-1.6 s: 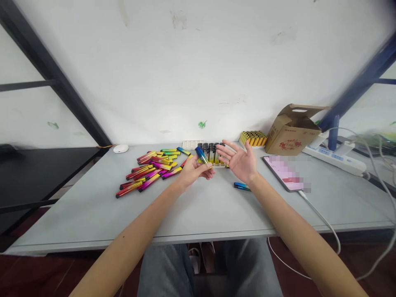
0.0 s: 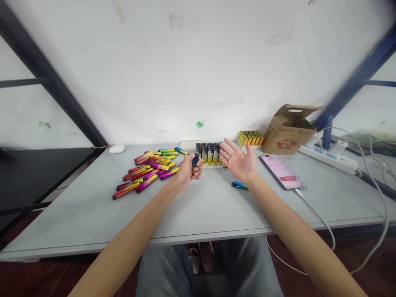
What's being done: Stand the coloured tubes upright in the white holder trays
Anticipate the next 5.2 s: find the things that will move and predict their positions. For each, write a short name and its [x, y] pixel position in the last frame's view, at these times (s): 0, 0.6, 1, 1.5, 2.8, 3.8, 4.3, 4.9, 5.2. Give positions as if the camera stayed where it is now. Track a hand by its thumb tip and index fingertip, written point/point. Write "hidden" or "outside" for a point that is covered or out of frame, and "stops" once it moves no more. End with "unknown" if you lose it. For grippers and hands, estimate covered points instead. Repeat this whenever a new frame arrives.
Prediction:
left hand: [196, 155]/[197, 165] [198, 156]/[199, 166] [197, 155]/[199, 166] [198, 153]/[204, 159] [202, 158]/[199, 153] [199, 161]/[194, 150] [198, 160]/[198, 155] [197, 162]/[199, 150] [208, 172]/[213, 169]
right hand: [246, 141]/[227, 139] [249, 140]/[230, 137] [249, 140]/[231, 137] [248, 141]/[229, 138] [239, 139]/[220, 146] [231, 143]/[214, 153] [229, 143]/[213, 154] [233, 141]/[223, 148] [233, 147]/[229, 150]

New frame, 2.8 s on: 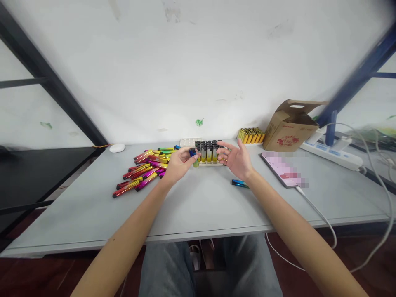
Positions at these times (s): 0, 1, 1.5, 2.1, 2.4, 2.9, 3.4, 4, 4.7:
blue and gold gradient lighter: hidden hidden hidden [225, 158] [225, 158] [225, 158] [225, 158] [226, 156] [237, 144]
left hand: [200, 156]/[197, 151] [198, 159]/[192, 148] [197, 158]/[197, 152] [196, 160]/[197, 147] [207, 170]/[212, 167] [213, 183]/[218, 176] [213, 186]/[221, 174] [220, 186]/[223, 170] [218, 183]/[219, 172]
right hand: [238, 136]/[218, 144] [230, 140]/[213, 150] [228, 141]/[212, 152] [232, 138]/[222, 145] [232, 145]/[228, 147] [226, 160]/[224, 151] [224, 164]/[225, 152] [226, 158]/[228, 159] [242, 144]/[244, 143]

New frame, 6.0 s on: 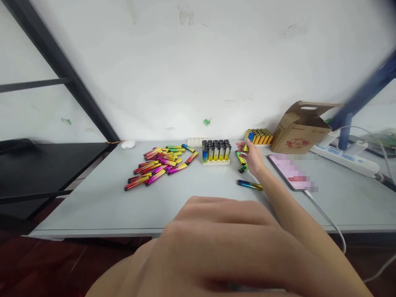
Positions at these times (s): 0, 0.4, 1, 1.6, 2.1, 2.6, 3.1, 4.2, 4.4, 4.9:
blue and gold gradient lighter: [249, 141] [246, 144] [239, 150] [238, 157] [233, 158] [232, 159] [233, 156] [219, 156] [218, 157] [215, 159]
right hand: [245, 139]/[242, 144] [244, 142]/[243, 142] [243, 142]/[237, 146] [237, 145]/[239, 158] [231, 150]/[233, 159] [229, 151]/[232, 160] [230, 150]/[227, 150] [217, 156]/[217, 155] [216, 159]/[217, 153] [216, 163]/[214, 158]

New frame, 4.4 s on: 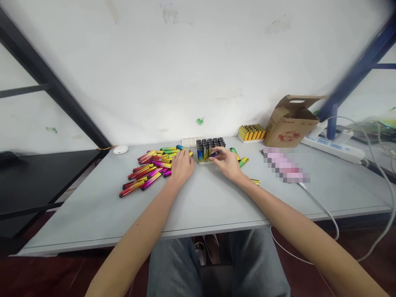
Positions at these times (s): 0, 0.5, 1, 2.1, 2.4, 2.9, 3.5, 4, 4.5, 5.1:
blue and gold gradient lighter: [181, 148] [181, 148] [184, 150] [184, 149] [191, 145] [220, 153] [212, 155] stops
left hand: [190, 158]/[191, 153] [190, 159]/[194, 155] [192, 158]/[192, 154] [185, 152]/[180, 146] [193, 147]/[185, 141] [219, 162]/[207, 158] [220, 164]/[220, 160] [214, 158]/[220, 161] [219, 161]/[214, 160] [217, 165]/[217, 166]
right hand: [210, 158]/[211, 152] [211, 162]/[208, 157] [209, 159]/[206, 154] [209, 157]/[205, 147] [214, 154]/[212, 139] [223, 145]/[214, 148] [214, 156]/[214, 154] [217, 154]/[214, 156] [215, 155]/[212, 158] [217, 156]/[212, 160]

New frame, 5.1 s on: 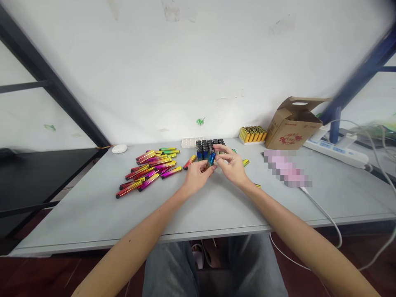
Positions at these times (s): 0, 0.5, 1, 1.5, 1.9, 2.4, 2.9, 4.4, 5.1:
blue and gold gradient lighter: [211, 159] [204, 158] [195, 158] [198, 160] [201, 163] [201, 164] [202, 165] [203, 166] [209, 164]
left hand: [216, 167]/[217, 168] [213, 160]/[209, 163] [202, 159]/[205, 158] [190, 145]/[199, 162] [201, 154]/[203, 165] [203, 157]/[204, 164] [205, 157]/[206, 165] [209, 164]/[210, 162] [220, 170]/[217, 167]
right hand: [216, 157]/[211, 161] [228, 145]/[219, 147] [233, 155]/[234, 148] [230, 156]/[231, 152] [230, 157]/[232, 151] [230, 157]/[231, 152] [230, 157]/[231, 152] [227, 150]/[221, 151] [210, 162]/[211, 160]

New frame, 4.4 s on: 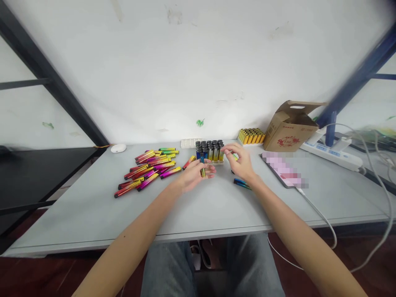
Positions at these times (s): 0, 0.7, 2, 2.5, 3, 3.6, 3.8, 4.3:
blue and gold gradient lighter: [202, 167] [208, 164] [211, 156] stops
blue and gold gradient lighter: [242, 183] [242, 183] [242, 183] [242, 183] [247, 183] [213, 156] [219, 158] [223, 153]
left hand: [208, 165]/[210, 163] [219, 171]/[217, 168] [190, 159]/[192, 156] [198, 165]/[196, 155] [195, 165]/[195, 155] [196, 157]/[194, 157] [209, 163]/[206, 163] [212, 159]/[212, 172]
right hand: [226, 151]/[221, 152] [210, 163]/[210, 160] [216, 157]/[212, 151] [228, 151]/[227, 151] [241, 186]/[241, 182] [212, 149]/[208, 147] [216, 146]/[213, 150] [225, 138]/[214, 139]

